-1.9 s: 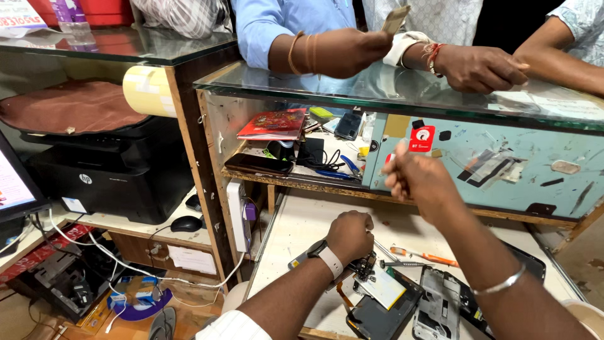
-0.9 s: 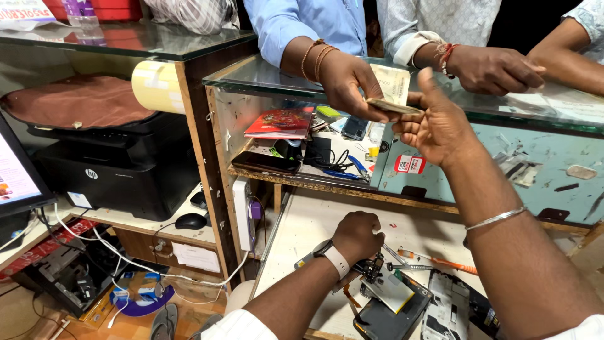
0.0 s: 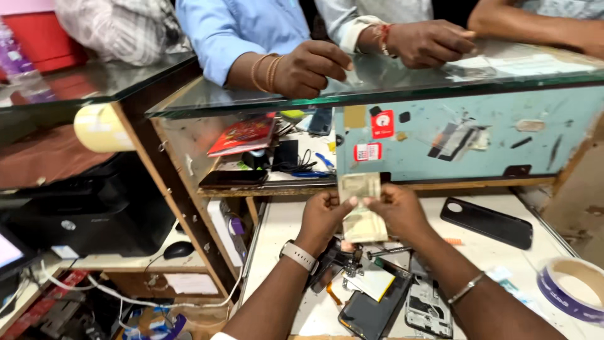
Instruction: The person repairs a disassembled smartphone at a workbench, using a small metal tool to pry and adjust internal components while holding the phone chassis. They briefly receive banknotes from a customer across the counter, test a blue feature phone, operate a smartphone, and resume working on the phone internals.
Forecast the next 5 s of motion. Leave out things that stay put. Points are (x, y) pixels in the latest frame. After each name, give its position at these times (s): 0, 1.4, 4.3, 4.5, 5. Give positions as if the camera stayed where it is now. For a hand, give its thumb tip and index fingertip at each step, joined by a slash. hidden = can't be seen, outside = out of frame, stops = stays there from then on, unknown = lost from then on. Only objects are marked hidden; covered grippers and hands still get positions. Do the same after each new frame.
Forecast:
light blue sliding cabinet door with stickers: (458, 137) (458, 137) hidden (394, 144) (441, 140)
left hand: (352, 199)/(352, 199) (350, 206)/(351, 200) (129, 180)/(135, 175) (128, 196)/(128, 193) (333, 219)/(318, 213)

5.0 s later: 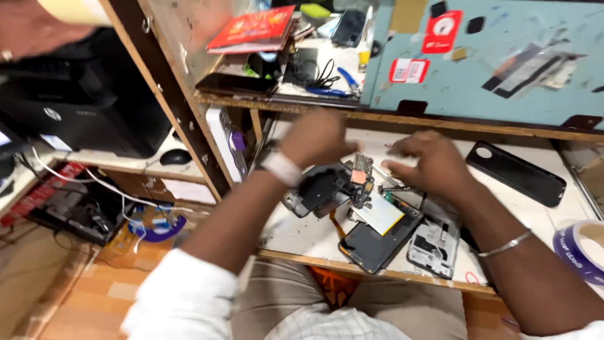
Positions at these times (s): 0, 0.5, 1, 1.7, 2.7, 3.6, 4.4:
small phone circuit board with copper patch: (361, 172) (361, 171) (359, 128) (373, 125) (379, 129) stops
slim silver metal pry tool: (385, 176) (379, 162) (424, 155) (435, 146) (427, 147) (433, 144) (430, 142)
left hand: (352, 149)/(335, 139) (385, 164)/(374, 137) (369, 108)/(370, 104) (392, 126)/(389, 110) (398, 131)/(397, 115) stops
right hand: (386, 169)/(396, 150) (398, 170)/(403, 166) (407, 146)/(418, 140) (410, 136)/(413, 126) (407, 140)/(408, 127) (411, 139)/(407, 132) (413, 138)/(408, 130)

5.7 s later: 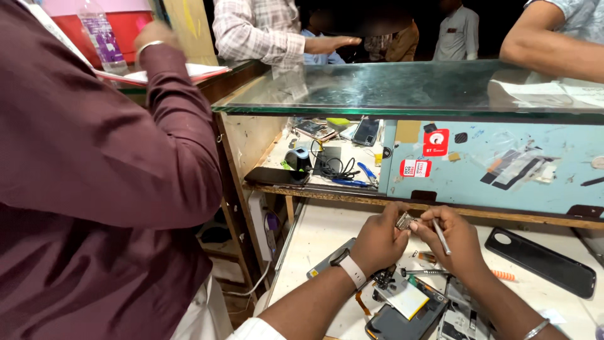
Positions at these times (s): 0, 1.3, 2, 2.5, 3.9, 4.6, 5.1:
small phone circuit board with copper patch: (407, 222) hidden (410, 223) (401, 231) (402, 229) (388, 210) (388, 211)
slim silver metal pry tool: (440, 235) (474, 233) (454, 232) (426, 248) (424, 263) stops
left hand: (409, 233)/(405, 207) (420, 249)/(438, 209) (414, 230)/(412, 208) (410, 235)/(405, 228) (415, 209)/(412, 217) (403, 204)/(390, 212) (402, 205)/(390, 212)
right hand: (415, 228)/(424, 223) (438, 228)/(439, 224) (420, 227)/(416, 229) (432, 245)/(428, 235) (422, 255)/(419, 247) (419, 232)/(453, 179) (418, 232)/(452, 180)

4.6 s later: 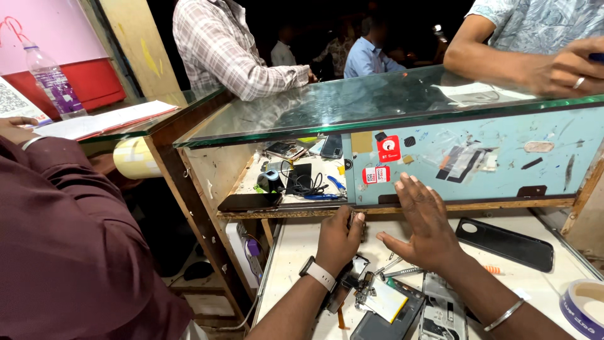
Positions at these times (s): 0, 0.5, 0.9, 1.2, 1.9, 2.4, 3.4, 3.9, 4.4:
small phone circuit board with copper patch: (351, 220) (350, 220) (351, 220) (350, 219) (347, 217) (346, 217) (352, 220) (362, 226) (373, 233)
slim silver metal pry tool: (387, 265) (387, 265) (387, 265) (387, 265) (384, 268) (387, 263) (393, 254) (414, 215) (394, 217)
left hand: (363, 212)/(353, 221) (362, 213)/(353, 222) (362, 213)/(353, 221) (361, 214)/(352, 222) (357, 212)/(350, 221) (356, 212)/(350, 222) (356, 209)/(351, 221) (363, 215)/(360, 217) (373, 222)/(373, 221)
right hand: (380, 237)/(399, 183) (380, 237)/(398, 184) (381, 235)/(401, 182) (384, 242)/(385, 202) (403, 261)/(395, 264) (405, 260)/(400, 263) (413, 251)/(404, 249) (396, 227)/(402, 224) (389, 234)/(400, 236)

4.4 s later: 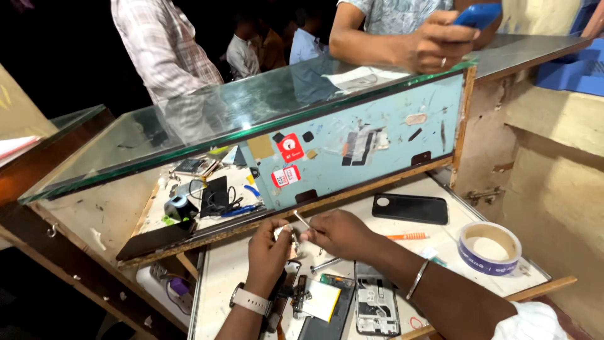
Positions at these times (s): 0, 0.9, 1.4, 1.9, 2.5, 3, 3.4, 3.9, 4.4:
small phone circuit board with copper patch: (289, 241) (285, 241) (302, 259) (300, 268) stops
slim silver metal pry tool: (303, 220) (390, 204) (496, 133) (468, 164) (317, 224) (312, 230) stops
blue feature phone: (477, 16) (477, 16) (439, 127) (391, 164) (292, 223) stops
left hand: (288, 228)/(289, 226) (294, 228)/(288, 236) (312, 253)/(304, 253) (303, 234)/(302, 226) (295, 234)/(296, 217) (293, 236)/(295, 220) (298, 242)/(296, 223) stops
right hand: (303, 238)/(316, 236) (366, 182)/(380, 180) (452, 115)/(451, 122) (406, 176)/(421, 149) (304, 233)/(298, 213) (302, 239)/(290, 225) stops

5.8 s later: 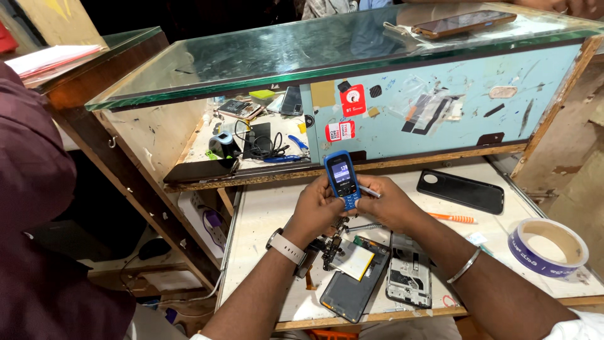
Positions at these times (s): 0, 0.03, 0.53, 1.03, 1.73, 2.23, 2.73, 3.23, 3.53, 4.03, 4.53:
slim silver metal pry tool: (369, 191) (369, 190) (369, 192) (373, 198) (387, 194) (370, 199) (376, 191) (381, 183) (436, 92) (344, 90) (351, 106)
blue feature phone: (343, 179) (342, 179) (342, 182) (252, 114) (151, 74) (150, 69) (145, 76) stops
smartphone in brown case: (463, 24) (463, 24) (463, 24) (463, 24) (463, 24) (463, 24) outside (420, 19) (341, 50) (304, 86) (288, 83)
left hand: (341, 202)/(346, 179) (341, 202)/(346, 179) (344, 200)/(348, 180) (273, 135)/(270, 124) (172, 46)/(158, 53) (186, 41)/(166, 36) (522, 8)/outside (482, 33)/outside (384, 83)/(333, 55) (322, 132)/(268, 110) (312, 127)/(261, 106)
right hand: (352, 205)/(336, 189) (352, 204)/(335, 189) (350, 197)/(336, 188) (361, 174)/(347, 180) (371, 167)/(357, 183) (350, 201)/(347, 195) (353, 211)/(345, 202) (377, 189)/(369, 180) (418, 70)/(401, 57) (302, 80)/(308, 73) (318, 78)/(311, 96)

